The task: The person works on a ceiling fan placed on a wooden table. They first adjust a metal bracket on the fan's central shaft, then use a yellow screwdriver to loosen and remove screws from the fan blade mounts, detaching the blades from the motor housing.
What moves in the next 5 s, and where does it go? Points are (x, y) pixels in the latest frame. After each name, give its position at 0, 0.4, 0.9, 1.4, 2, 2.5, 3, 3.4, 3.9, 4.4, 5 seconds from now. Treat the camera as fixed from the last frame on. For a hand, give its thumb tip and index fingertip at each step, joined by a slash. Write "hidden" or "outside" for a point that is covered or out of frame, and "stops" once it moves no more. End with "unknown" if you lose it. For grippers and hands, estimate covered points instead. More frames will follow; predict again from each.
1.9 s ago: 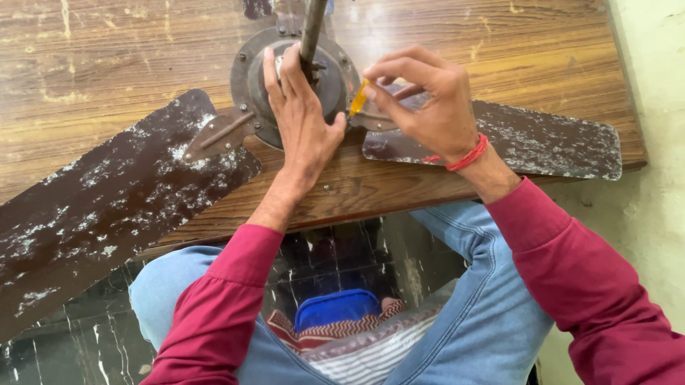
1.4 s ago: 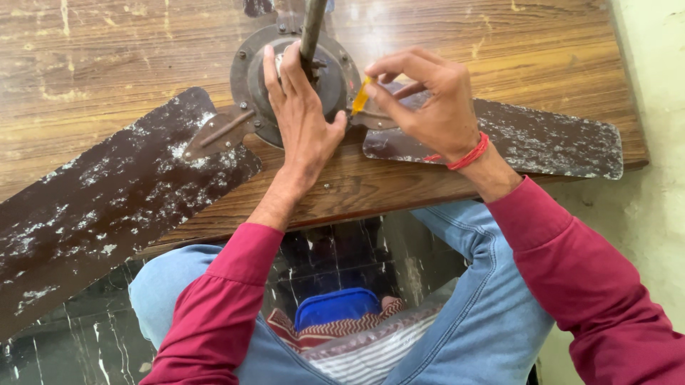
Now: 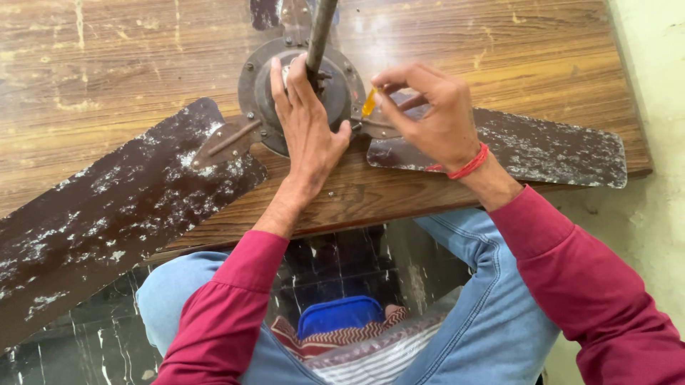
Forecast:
yellow screwdriver: (370, 102) (410, 104) (392, 117) (378, 127) hidden hidden hidden hidden hidden (418, 99) (428, 99)
ceiling fan motor with shaft: (303, 96) (303, 96) (303, 96) (303, 96) (303, 96) (303, 96) (303, 96) (303, 96) (303, 96) (312, 104) (313, 108)
worn brown fan blade: (507, 147) (507, 147) (507, 147) (507, 147) (507, 147) (507, 147) (507, 147) (509, 140) (539, 134) (546, 141) (539, 139)
small metal screw: (358, 126) (357, 126) (354, 127) (355, 131) hidden hidden (341, 195) stops
left hand: (342, 119)/(304, 59) (342, 118)/(304, 58) (342, 117)/(301, 59) (340, 118)/(301, 59) (339, 118)/(301, 59) (338, 118)/(300, 58) (337, 118)/(299, 58) (339, 116)/(298, 53) (345, 125)/(301, 54) (346, 134)/(311, 54) (350, 115)/(313, 64)
right hand: (380, 95)/(375, 83) (415, 73)/(400, 66) (360, 132)/(357, 127) (365, 138)/(368, 131) (345, 201)/(337, 192) (340, 197)/(335, 189) (347, 198)/(345, 187) (358, 142)/(370, 108) (394, 112)/(401, 88) (395, 100)/(402, 87) (412, 99)/(411, 77)

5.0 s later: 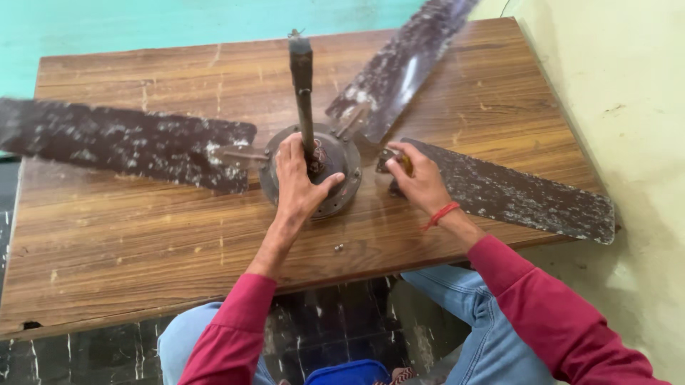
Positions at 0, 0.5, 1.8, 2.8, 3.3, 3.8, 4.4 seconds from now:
yellow screwdriver: (405, 163) (401, 145) (369, 152) (363, 156) (363, 156) (359, 160) hidden
right hand: (391, 163)/(390, 146) (404, 130)/(400, 108) (366, 149)/(369, 138) (358, 152)/(358, 139) (360, 153)/(357, 141) (359, 154)/(354, 151) (372, 144)/(368, 168)

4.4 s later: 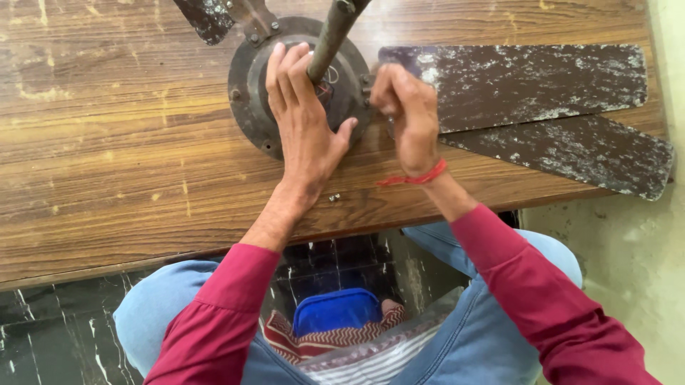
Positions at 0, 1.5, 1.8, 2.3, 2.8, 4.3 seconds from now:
right hand: (406, 73)/(393, 108) (368, 83)/(378, 56) (384, 91)/(396, 66) (384, 98)/(388, 77) (387, 85)/(393, 65) (395, 89)/(396, 75)

